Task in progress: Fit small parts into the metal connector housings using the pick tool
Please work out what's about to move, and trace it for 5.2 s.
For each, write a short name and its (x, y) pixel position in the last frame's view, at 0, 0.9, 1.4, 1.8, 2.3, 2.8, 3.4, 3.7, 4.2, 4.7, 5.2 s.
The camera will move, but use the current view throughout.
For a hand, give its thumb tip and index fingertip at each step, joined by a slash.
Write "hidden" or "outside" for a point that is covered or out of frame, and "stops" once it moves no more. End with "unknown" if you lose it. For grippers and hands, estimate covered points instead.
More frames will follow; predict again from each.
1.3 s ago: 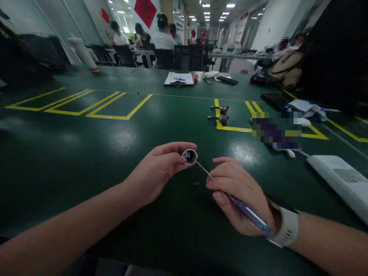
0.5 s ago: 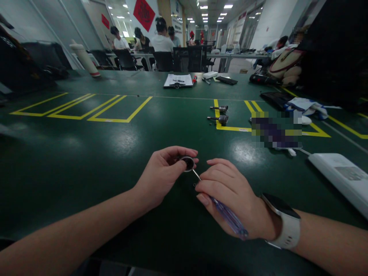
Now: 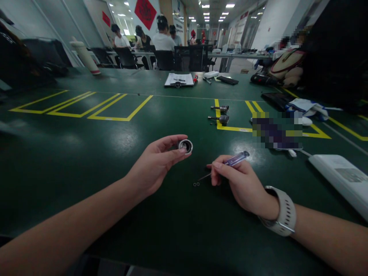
metal connector housing: (185, 146) (190, 153) (192, 161) (189, 161) (188, 152) (188, 152) (194, 161) (194, 163) (191, 164) (185, 140) (185, 126)
purple-handled pick tool: (225, 164) (234, 201) (225, 197) (227, 196) (224, 169) (222, 191) (225, 196) (222, 197) (220, 197) (221, 163) (210, 135)
small metal ring: (194, 185) (194, 185) (194, 185) (194, 185) (194, 185) (193, 174) hidden hidden hidden hidden hidden
left hand: (188, 151)/(186, 137) (194, 155)/(194, 144) (198, 163)/(201, 153) (196, 160)/(199, 151) (193, 156)/(191, 143) (192, 154)/(188, 145) (197, 167)/(195, 155) (196, 167)/(196, 158) (194, 162)/(193, 159) (194, 149)/(193, 131) (193, 132)/(187, 122)
right hand: (212, 162)/(213, 175) (213, 192)/(207, 195) (207, 189)/(202, 189) (209, 190)/(202, 191) (211, 168)/(212, 181) (206, 191)/(204, 197) (207, 190)/(202, 190) (206, 190)/(200, 191) (205, 191)/(200, 192) (208, 162)/(203, 162) (203, 132)/(198, 131)

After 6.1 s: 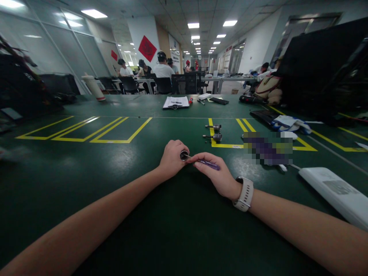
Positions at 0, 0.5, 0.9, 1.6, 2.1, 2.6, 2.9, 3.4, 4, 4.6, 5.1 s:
left hand: (190, 158)/(188, 155) (194, 159)/(188, 158) (192, 158)/(188, 159) (191, 159)/(188, 160) (190, 162)/(189, 163) stops
right hand: (196, 164)/(190, 160) (199, 161)/(195, 162) (198, 164)/(193, 168) (203, 158)/(197, 163) (203, 159)/(198, 165) (199, 165)/(195, 171) (205, 158)/(202, 164) (201, 165)/(197, 173) (205, 158)/(200, 164) stops

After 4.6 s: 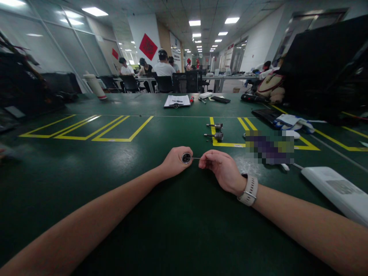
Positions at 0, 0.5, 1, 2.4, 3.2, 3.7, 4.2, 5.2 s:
purple-handled pick tool: (201, 159) (203, 160) (209, 161) (203, 158) (211, 159) (213, 159) (207, 163) (204, 158)
right hand: (206, 156)/(203, 162) (205, 158)/(202, 163) (203, 159)/(200, 164) (205, 156)/(203, 160) (210, 156)/(210, 163) (212, 156)/(212, 163) (199, 161)/(196, 169) (205, 155)/(202, 163)

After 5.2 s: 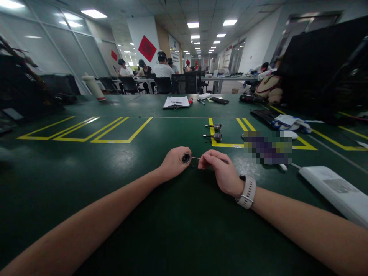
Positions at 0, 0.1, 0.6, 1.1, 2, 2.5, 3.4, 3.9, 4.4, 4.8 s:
purple-handled pick tool: (202, 159) (209, 163) (202, 159) (203, 159) (202, 160) (208, 163) (203, 161) (209, 166) (204, 160) (210, 163)
right hand: (204, 156)/(201, 163) (201, 159)/(198, 168) (205, 154)/(203, 161) (206, 155)/(202, 163) (205, 156)/(201, 164) (201, 160)/(197, 169) (205, 157)/(203, 166) (200, 163)/(200, 175) (206, 154)/(203, 164) (202, 160)/(201, 171)

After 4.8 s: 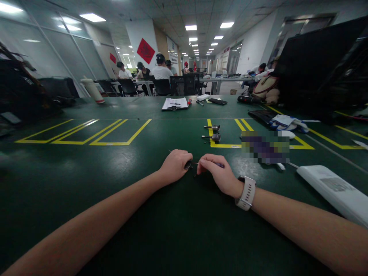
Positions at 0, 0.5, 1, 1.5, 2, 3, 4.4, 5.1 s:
metal connector housing: (187, 164) (187, 163) (187, 164) (182, 156) (174, 145) (170, 170) (185, 181) (187, 180)
purple-handled pick tool: (208, 164) (202, 160) (202, 161) (209, 157) (189, 172) (228, 210) (228, 219) (246, 215)
left hand: (189, 163)/(189, 166) (188, 163)/(189, 164) (187, 164)/(189, 165) (185, 157)/(184, 158) (175, 148)/(176, 143) (183, 177)/(181, 161) (189, 188)/(193, 172) (191, 186)/(192, 170)
right hand: (200, 161)/(199, 172) (203, 156)/(201, 166) (204, 157)/(202, 166) (208, 151)/(206, 160) (186, 178)/(181, 173) (220, 217)/(210, 216) (222, 227)/(213, 228) (226, 204)/(242, 238)

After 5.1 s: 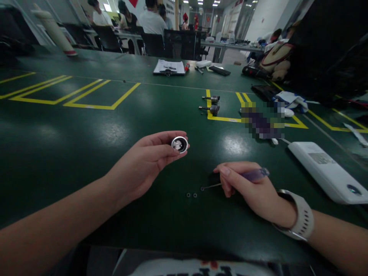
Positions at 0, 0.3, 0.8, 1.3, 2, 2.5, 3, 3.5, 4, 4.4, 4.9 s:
metal connector housing: (179, 144) (184, 150) (191, 161) (191, 164) (188, 142) (190, 145) (197, 159) (197, 164) (193, 165) (184, 146) (190, 146)
purple-handled pick tool: (239, 179) (240, 209) (231, 207) (228, 210) (233, 181) (238, 214) (247, 209) (236, 209) (231, 211) (228, 186) (241, 199)
small metal ring: (189, 195) (189, 195) (189, 195) (189, 195) (189, 195) (189, 195) (189, 195) (189, 195) (189, 195) (189, 195) (202, 195)
small metal ring: (195, 195) (195, 195) (195, 195) (195, 195) (195, 195) (199, 188) hidden hidden hidden hidden hidden
small metal ring: (202, 189) (199, 182) hidden hidden hidden hidden hidden hidden hidden hidden hidden
left hand: (184, 150)/(186, 135) (187, 156)/(191, 141) (197, 167)/(200, 152) (195, 164)/(201, 156) (190, 144)/(189, 135) (194, 153)/(190, 135) (200, 166)/(200, 149) (202, 171)/(203, 155) (198, 166)/(204, 156) (193, 155)/(189, 138) (196, 151)/(190, 140)
right hand: (219, 169)/(231, 198) (219, 202)/(224, 216) (213, 201)/(211, 203) (208, 199)/(206, 203) (218, 169)/(226, 196) (214, 203)/(224, 221) (227, 199)/(225, 207) (216, 194)/(216, 203) (213, 199)/(215, 208) (214, 181)/(220, 206) (215, 190)/(231, 218)

